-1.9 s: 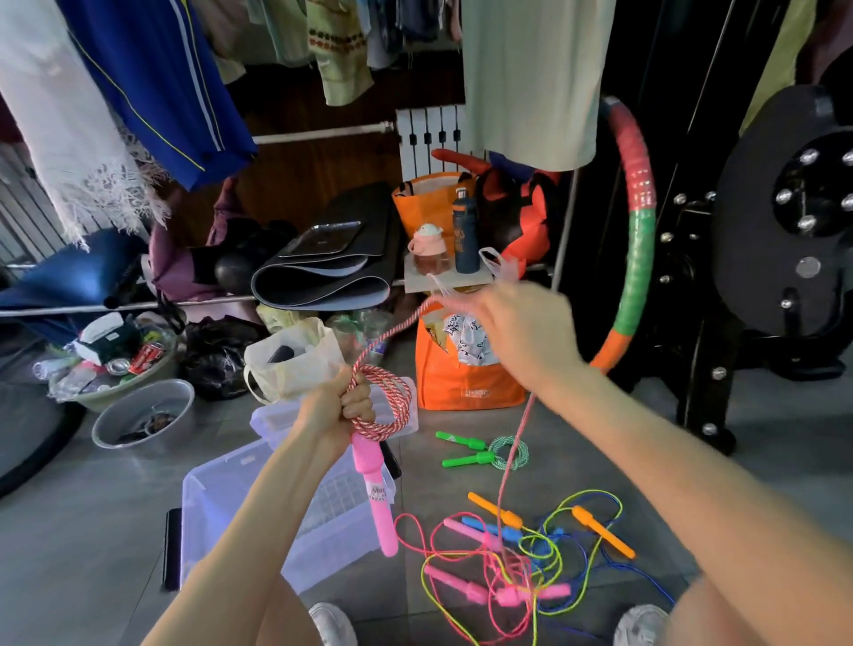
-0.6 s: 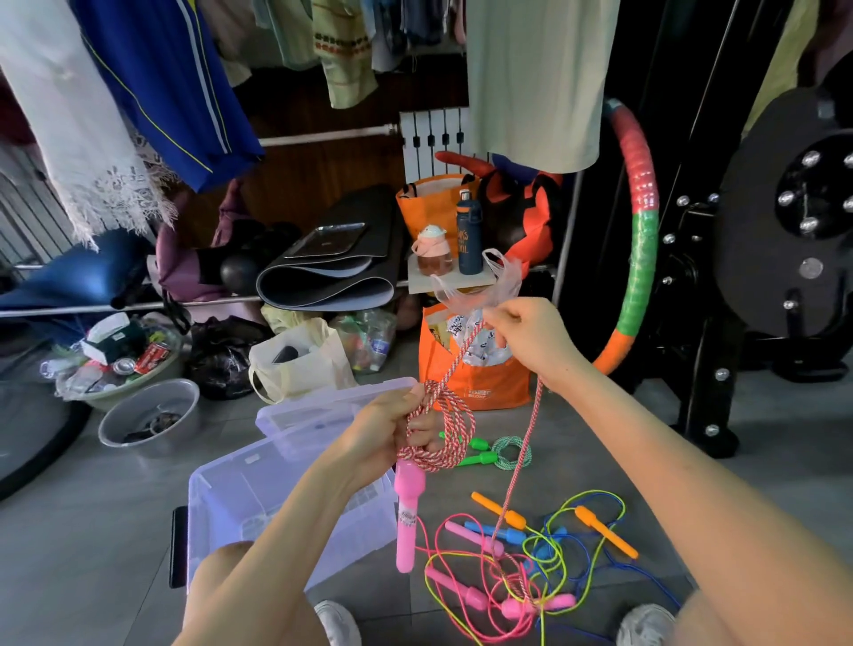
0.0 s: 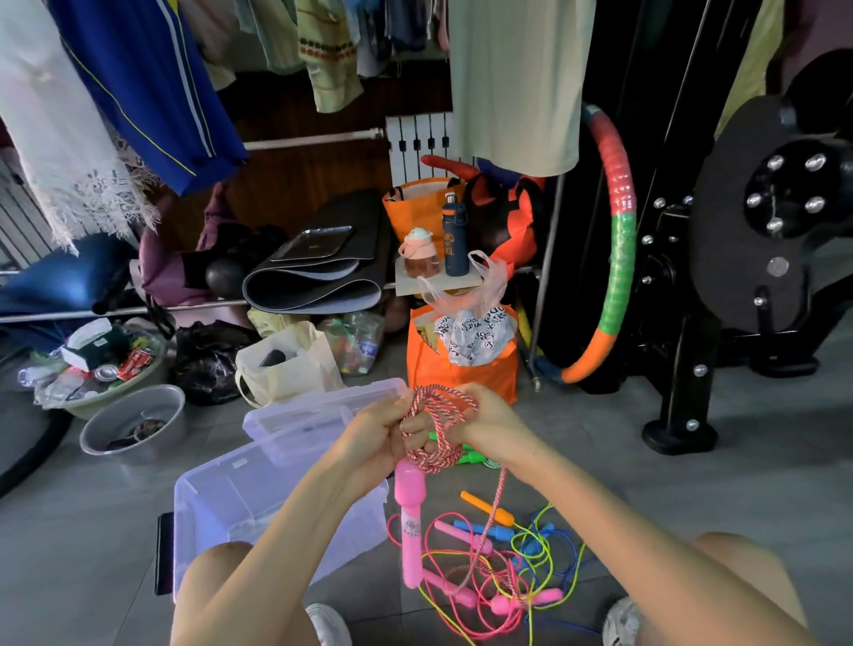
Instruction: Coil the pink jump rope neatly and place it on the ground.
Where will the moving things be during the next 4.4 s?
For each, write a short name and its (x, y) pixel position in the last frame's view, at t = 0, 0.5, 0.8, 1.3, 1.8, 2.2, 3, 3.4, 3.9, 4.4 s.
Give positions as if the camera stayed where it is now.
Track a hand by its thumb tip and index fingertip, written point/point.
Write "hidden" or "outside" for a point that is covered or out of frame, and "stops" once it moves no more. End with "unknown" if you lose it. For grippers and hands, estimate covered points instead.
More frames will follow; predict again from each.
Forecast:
pink-handled jump rope with red-and-white braided cord: (433, 437) (439, 445) (436, 453) (424, 447) (336, 417) (364, 423) (388, 394) (365, 382) (417, 416) (424, 426)
left hand: (416, 393)/(419, 408) (430, 396)/(446, 417) (428, 422)/(432, 433) (415, 397)/(420, 422) (320, 365)/(317, 387) (358, 380)/(355, 403) (380, 352)/(404, 377) (340, 343)/(359, 363) (404, 373)/(414, 406) (407, 368)/(409, 396)
right hand: (444, 435)/(443, 399) (469, 454)/(444, 415) (466, 452)/(456, 420) (466, 446)/(461, 421) (541, 423)/(535, 425) (415, 438)/(402, 439) (404, 374)/(396, 383) (448, 416)/(429, 422) (423, 371)/(417, 381) (434, 378)/(423, 382)

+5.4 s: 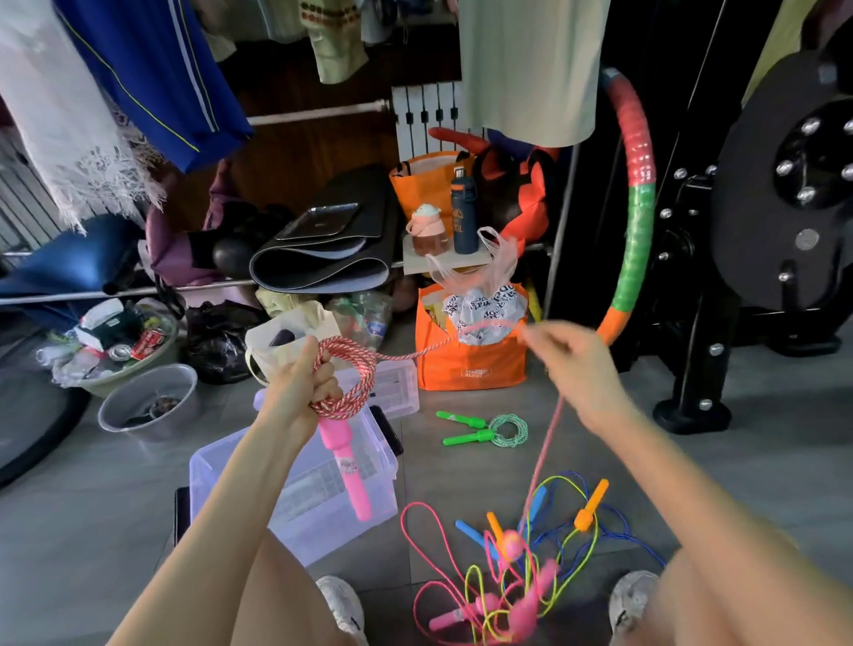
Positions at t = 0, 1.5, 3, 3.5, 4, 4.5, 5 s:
pink-handled jump rope with red-and-white braided cord: (343, 389) (372, 381) (439, 418) (446, 429) (446, 437) (443, 424) (361, 362)
left hand: (316, 337)/(326, 359) (347, 341)/(364, 349) (432, 362)/(443, 387) (454, 426)/(448, 432) (437, 381)/(468, 428) (439, 373)/(437, 403) (347, 311)/(352, 327)
right hand: (520, 330)/(513, 344) (469, 449)/(454, 449) (449, 413)/(444, 398) (481, 423)/(461, 407) (475, 428)/(462, 404) (469, 393)/(441, 395) (534, 436)/(533, 441)

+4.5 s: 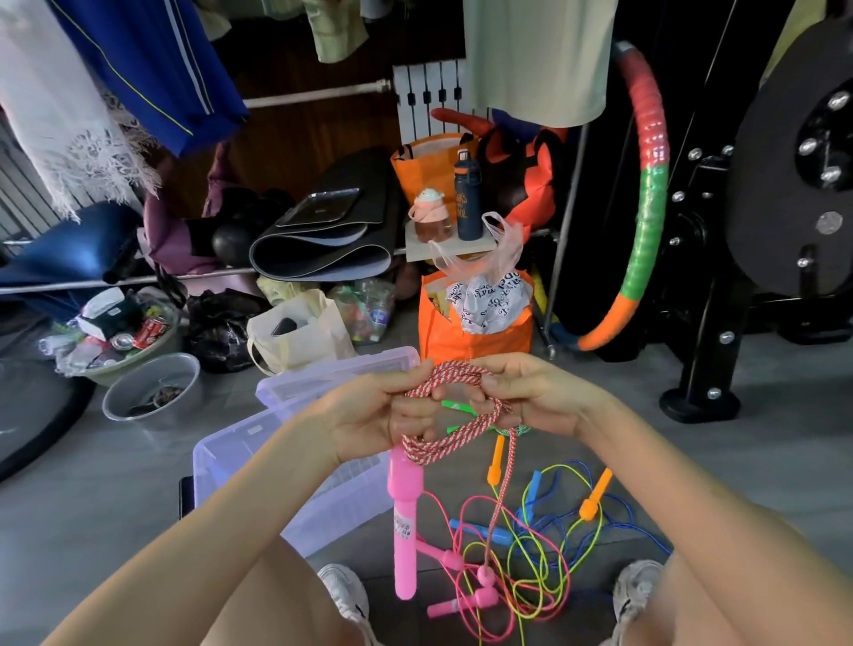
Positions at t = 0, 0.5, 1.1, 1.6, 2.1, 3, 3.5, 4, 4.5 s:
pink-handled jump rope with red-and-white braided cord: (448, 420) (363, 354) (371, 377) (412, 397) (415, 400) (387, 417) (390, 416) (378, 400) (398, 416)
left hand: (443, 366)/(441, 398) (346, 302)/(351, 318) (383, 348)/(380, 373) (405, 366)/(411, 380) (396, 361)/(403, 381) (372, 370)/(386, 389) (401, 389)/(378, 417) (379, 365)/(369, 396) (372, 375)/(374, 386)
right hand: (475, 388)/(445, 388) (542, 430)/(539, 434) (399, 395)/(392, 397) (423, 349)/(414, 348) (501, 337)/(496, 348) (535, 344)/(533, 357) (503, 371)/(498, 372) (449, 432)/(442, 436) (513, 263)/(496, 257)

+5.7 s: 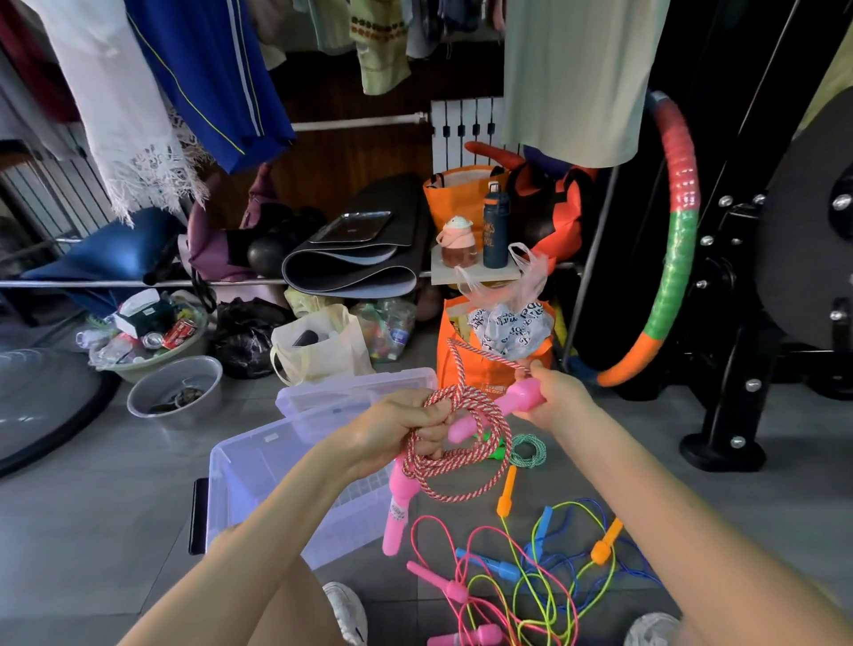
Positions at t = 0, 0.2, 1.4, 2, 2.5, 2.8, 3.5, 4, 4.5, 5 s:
pink-handled jump rope with red-and-white braided cord: (454, 440) (454, 443) (459, 404) (439, 399) (412, 407) (452, 446) (463, 430) (491, 412) (428, 376) (441, 388)
left hand: (454, 404)/(434, 423) (455, 410)/(432, 428) (453, 370)/(468, 384) (423, 371)/(426, 387) (396, 368)/(390, 384) (451, 403)/(434, 417) (453, 384)/(437, 398) (477, 375)/(479, 384) (393, 342)/(398, 358) (450, 330)/(443, 348)
right hand: (522, 358)/(518, 363) (517, 366)/(508, 369) (436, 407)/(477, 344) (501, 431)/(508, 368) (629, 449)/(634, 441) (566, 408)/(556, 385) (516, 430)/(496, 385) (496, 403)/(482, 348) (566, 351)/(552, 345) (528, 438)/(516, 493)

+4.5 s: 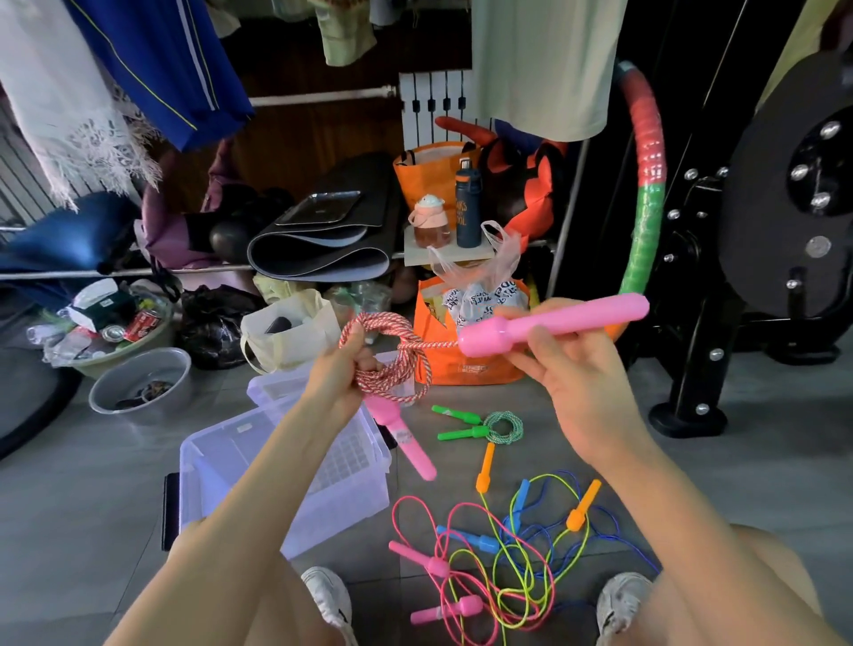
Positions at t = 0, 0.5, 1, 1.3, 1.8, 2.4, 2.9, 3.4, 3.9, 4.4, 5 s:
pink-handled jump rope with red-and-white braided cord: (393, 358) (408, 370) (449, 385) (482, 369) (515, 376) (464, 407) (453, 397) (468, 406) (467, 412) (505, 365) (483, 389)
left hand: (359, 325)/(364, 341) (416, 310)/(410, 329) (440, 330)/(444, 358) (447, 393)/(457, 411) (391, 381)/(420, 381) (417, 327)/(396, 287) (451, 381)/(419, 344) (451, 388)/(406, 317) (454, 379)/(466, 371) (447, 388)/(451, 411) (491, 343)/(481, 356)
right hand: (529, 327)/(517, 321) (500, 416)/(489, 470) (443, 343)/(448, 352) (472, 317)/(484, 327) (502, 340)/(506, 345) (464, 373)/(455, 373) (455, 361)/(451, 363) (467, 369)/(454, 374) (464, 370)/(449, 370) (516, 314)/(500, 300) (483, 377)/(479, 333)

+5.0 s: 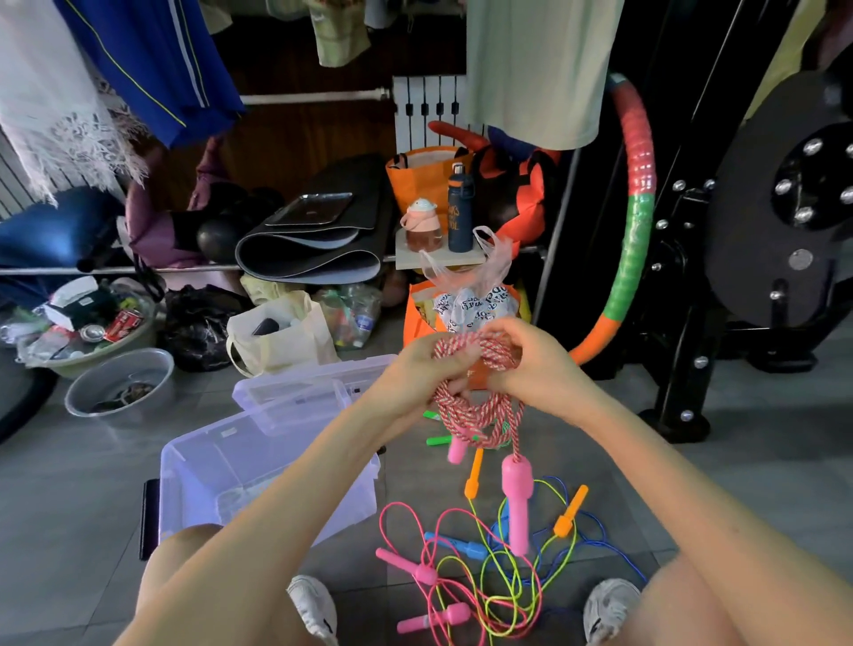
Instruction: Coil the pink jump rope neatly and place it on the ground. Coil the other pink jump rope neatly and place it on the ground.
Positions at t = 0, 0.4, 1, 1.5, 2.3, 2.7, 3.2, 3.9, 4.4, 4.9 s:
pink-handled jump rope with red-and-white braided cord: (477, 397) (471, 403) (466, 398) (490, 357) (498, 385) (492, 416) (485, 436) stops
pink jump rope with plain pink cord: (458, 585) (458, 585) (458, 585) (458, 585) (458, 585) (458, 585) (458, 585) (458, 585) (441, 588) (450, 538)
left hand: (486, 351)/(475, 363) (475, 409)/(469, 392) (461, 354)/(437, 386) (488, 403)/(487, 376) (472, 425)/(469, 396) (468, 433)/(464, 412) (460, 439)/(453, 426) (441, 540)/(424, 535) (410, 576)/(408, 564) (447, 512)/(443, 515)
right hand: (477, 384)/(473, 340) (484, 383)/(498, 376) (470, 399)/(465, 363) (501, 318)/(501, 333) (514, 377)/(515, 369) (506, 419)/(512, 410) (497, 433)/(506, 431) (496, 579)/(503, 563) (478, 575)/(480, 569) (456, 526)/(450, 513)

